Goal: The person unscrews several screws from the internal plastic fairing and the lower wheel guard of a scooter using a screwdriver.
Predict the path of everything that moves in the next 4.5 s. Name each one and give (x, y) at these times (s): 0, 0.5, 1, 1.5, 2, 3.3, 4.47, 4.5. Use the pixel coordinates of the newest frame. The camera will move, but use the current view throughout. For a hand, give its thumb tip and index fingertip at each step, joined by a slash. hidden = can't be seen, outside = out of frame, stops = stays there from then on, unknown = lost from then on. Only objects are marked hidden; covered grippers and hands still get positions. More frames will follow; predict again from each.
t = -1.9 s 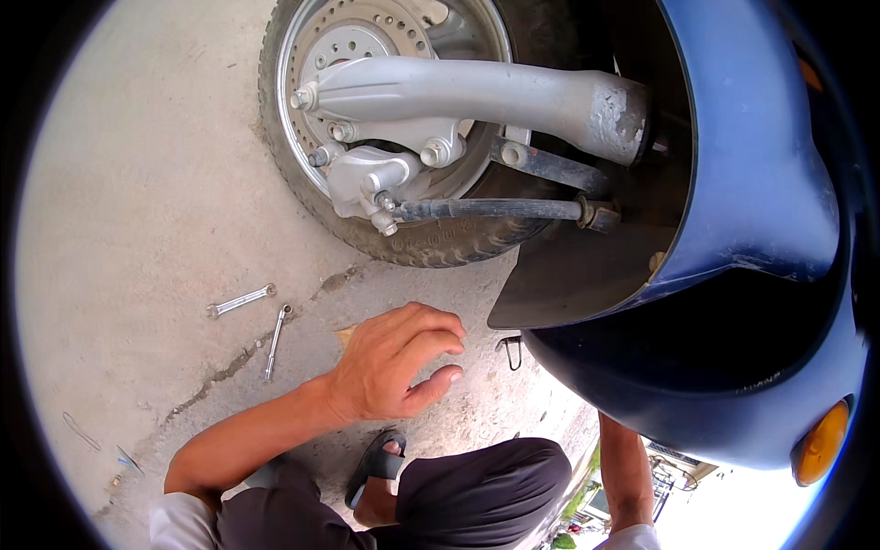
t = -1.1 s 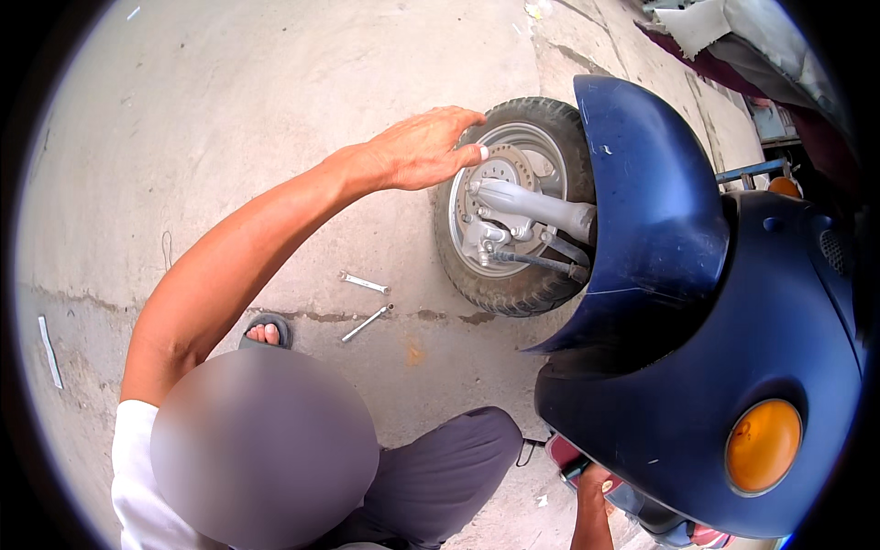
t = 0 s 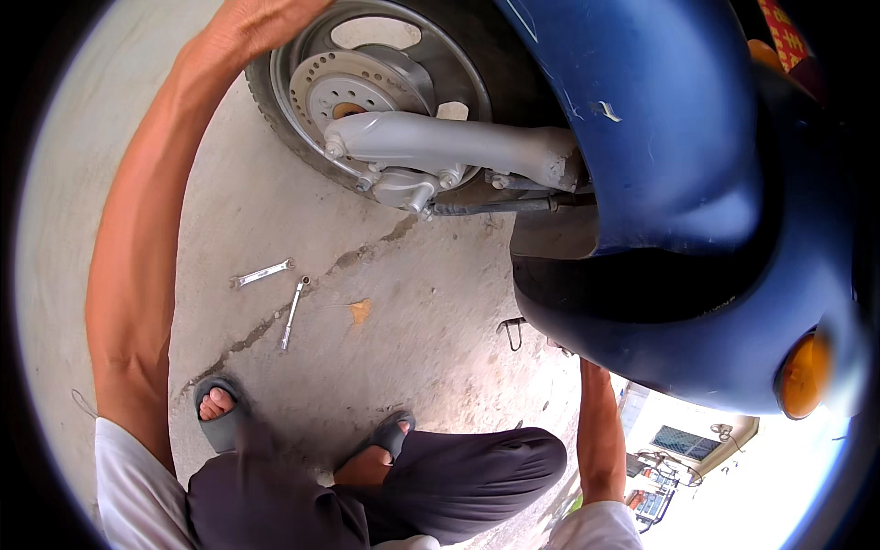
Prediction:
green-handled screwdriver: hidden (568, 357) (426, 392) (383, 302) (405, 287) (408, 286) (417, 273) (417, 274)
scooter front wheel with fork and blue fender: (406, 96) (357, 121) (349, 141) (371, 118) (353, 155) (333, 154) stops
left hand: outside (363, 60)/outside (334, 95)/(234, 15) (352, 77)/(279, 4) (318, 167)/(202, 92) (357, 310)/(348, 272) (362, 294)/(366, 265) (362, 292)/(369, 265)
right hand: (618, 314)/(604, 309) (619, 329)/(605, 321) (456, 384)/(449, 381) (426, 287)/(411, 285) (429, 268)/(414, 259) (461, 283)/(448, 274) (472, 275)/(457, 260) (471, 275)/(456, 260)

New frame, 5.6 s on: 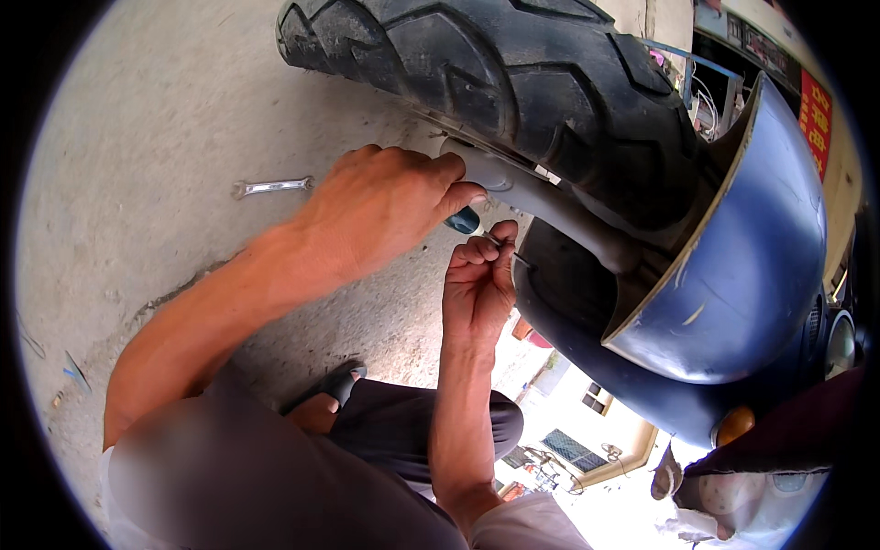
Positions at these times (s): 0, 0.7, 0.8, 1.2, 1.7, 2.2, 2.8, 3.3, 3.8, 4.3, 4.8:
green-handled screwdriver: (470, 225) (473, 216) (475, 217) (481, 222) (484, 224) (469, 223) (452, 218) (449, 221) (444, 219) (413, 224) (414, 256)
left hand: (450, 205)/(445, 187) (459, 199)/(465, 179) (464, 194)/(467, 176) (478, 209)/(473, 187) (492, 204)/(481, 175) (465, 186)/(461, 162) (384, 190)/(401, 178) (411, 190)/(407, 181) (421, 173)/(421, 167) (380, 170)/(364, 195) (388, 240)/(369, 238)
right hand: (516, 248)/(510, 227) (518, 250)/(516, 237) (519, 248)/(516, 235) (525, 251)/(517, 239) (530, 252)/(518, 242) (526, 254)/(514, 239) (533, 257)/(521, 245) (539, 260)/(532, 248) (532, 262)/(532, 244) (541, 261)/(531, 251) (474, 257)/(467, 242)

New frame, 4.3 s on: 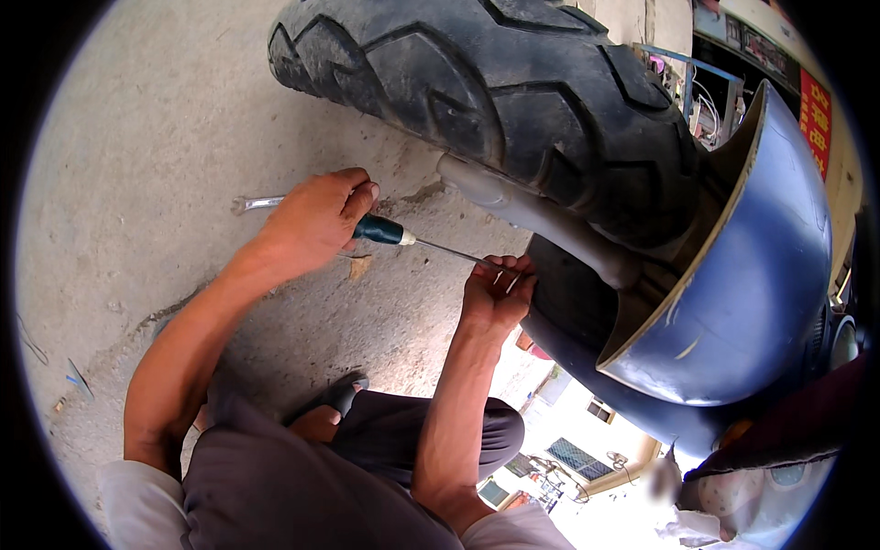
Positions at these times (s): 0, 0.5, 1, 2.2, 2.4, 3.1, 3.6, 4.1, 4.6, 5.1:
green-handled screwdriver: (411, 239) (413, 271) (389, 309) (364, 296) (349, 292) (332, 281) (378, 288) (408, 308) (414, 292) (414, 291)
left hand: (377, 188)/(362, 212) (387, 256)/(368, 254) (518, 286)/(512, 281) (402, 194)/(394, 195) (388, 199)/(382, 193) (332, 305)/(312, 302) (333, 308)/(331, 281) (368, 320)/(372, 302) (372, 301)/(376, 283) (371, 301)/(374, 282)
right hand: (539, 273)/(529, 264) (473, 271)/(465, 256) (440, 288)/(438, 286) (389, 270)/(382, 268) (379, 263)/(372, 259) (381, 238)/(374, 228) (466, 286)/(466, 272) (500, 297)/(506, 287) (504, 287)/(511, 276) (503, 289)/(511, 276)

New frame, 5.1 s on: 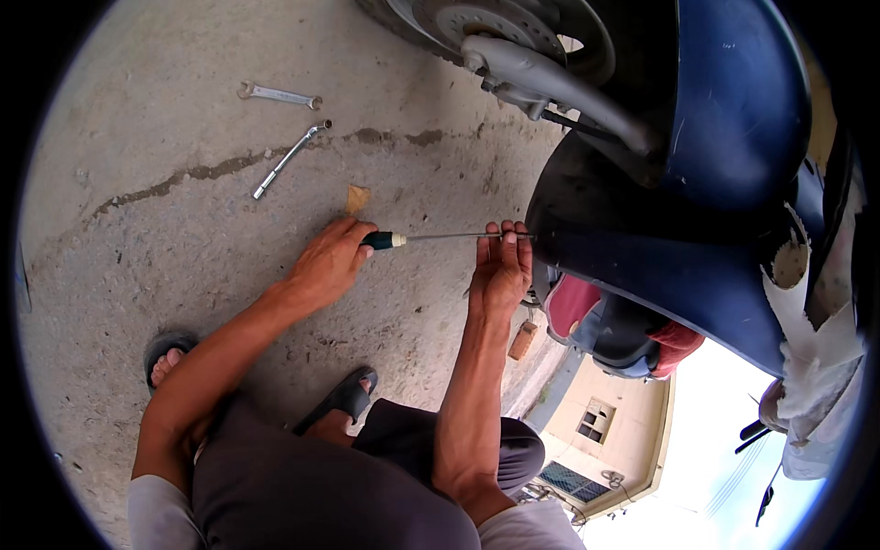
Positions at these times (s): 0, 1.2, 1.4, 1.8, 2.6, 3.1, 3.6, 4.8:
left hand: (366, 248)/(370, 229) (370, 237)/(378, 216) (371, 240)/(379, 220) (370, 239)/(378, 219) (372, 243)/(378, 221) (373, 239)/(379, 220) (373, 240)/(378, 219) (377, 242)/(390, 219)

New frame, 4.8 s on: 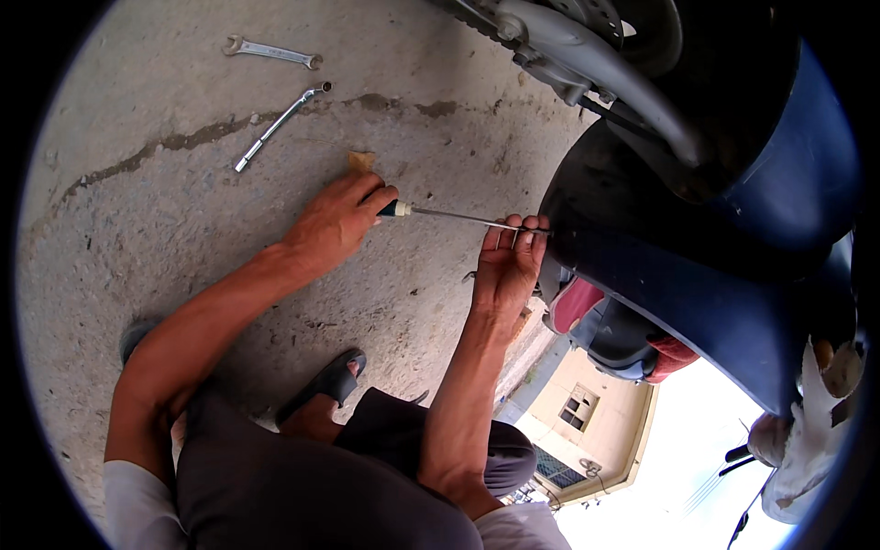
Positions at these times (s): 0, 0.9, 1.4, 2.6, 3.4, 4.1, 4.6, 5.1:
green-handled screwdriver: (419, 210) (425, 222) (429, 219) (430, 230) (435, 221) (442, 222) (443, 233) (350, 273)
left hand: (374, 220)/(391, 195) (409, 231)/(398, 216) (414, 209)/(401, 198) (407, 252)/(409, 223) (428, 228)/(420, 216) (431, 226)/(420, 222) (444, 243)/(429, 232) (344, 284)/(332, 286)
right hand: (530, 236)/(544, 218) (510, 226)/(508, 216) (510, 225)/(508, 222) (514, 224)/(510, 232) (528, 223)/(519, 218) (551, 235)/(544, 221) (548, 236)/(544, 225) (442, 208)/(439, 212)

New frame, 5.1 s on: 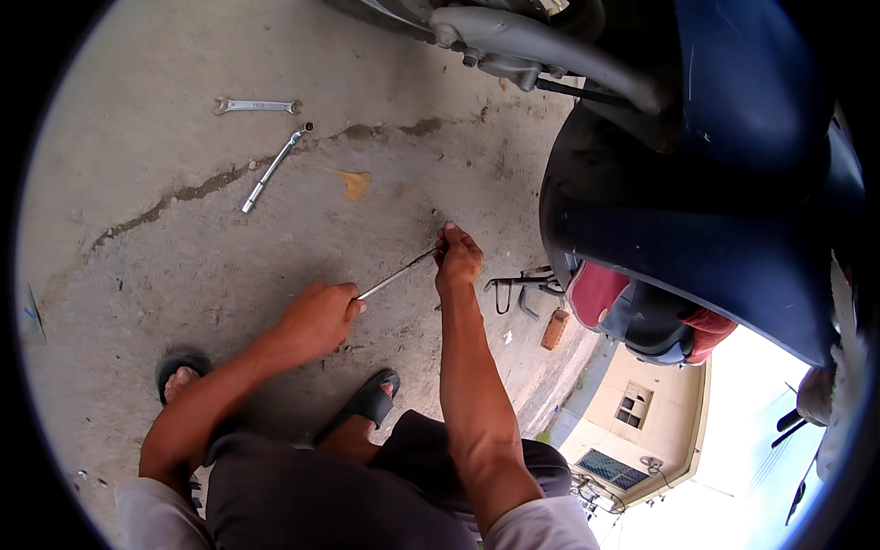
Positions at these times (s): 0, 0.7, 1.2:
green-handled screwdriver: (366, 294) (306, 261) (416, 315)
left hand: (360, 305)/(351, 309) (314, 246)/(321, 250) (122, 383)/(84, 342)
right hand: (449, 223)/(448, 226) (346, 242)/(330, 238) (442, 356)/(428, 311)

